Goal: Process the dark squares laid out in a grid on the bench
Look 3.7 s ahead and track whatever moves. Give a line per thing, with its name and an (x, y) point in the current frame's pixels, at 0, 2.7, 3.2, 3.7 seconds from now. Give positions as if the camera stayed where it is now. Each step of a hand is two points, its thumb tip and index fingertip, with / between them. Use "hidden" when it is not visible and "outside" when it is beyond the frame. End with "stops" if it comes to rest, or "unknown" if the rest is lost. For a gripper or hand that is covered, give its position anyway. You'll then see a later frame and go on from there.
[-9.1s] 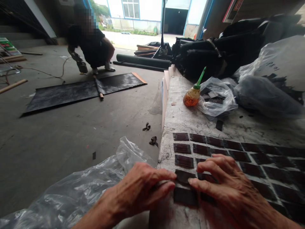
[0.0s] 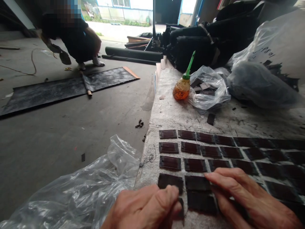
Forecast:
dark rectangular patch: (171, 183) (163, 184) (164, 184) (169, 185)
right hand: (225, 191)/(208, 179) (182, 182)/(173, 179) (185, 177)/(174, 176) (190, 186)/(181, 174)

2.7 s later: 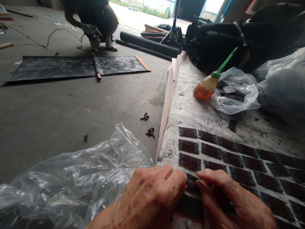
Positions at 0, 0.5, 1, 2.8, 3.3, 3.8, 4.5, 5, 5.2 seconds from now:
right hand: (208, 183)/(198, 178) (213, 180)/(199, 176) (221, 190)/(206, 175) unknown

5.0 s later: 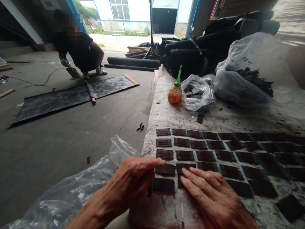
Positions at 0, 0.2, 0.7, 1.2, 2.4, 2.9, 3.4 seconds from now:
left hand: (150, 167)/(164, 167) (164, 176)/(174, 178) (167, 179)/(177, 177) unknown
right hand: (187, 211)/(182, 182) (183, 225)/(183, 182) (196, 200)/(183, 182) (208, 183)/(193, 171) (204, 217)/(199, 186) (204, 215)/(197, 187) (221, 213)/(210, 200)

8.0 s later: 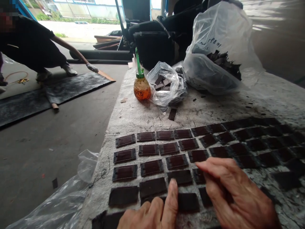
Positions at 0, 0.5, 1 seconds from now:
right hand: (209, 177)/(196, 169) (199, 199)/(179, 184) (192, 211)/(177, 184)

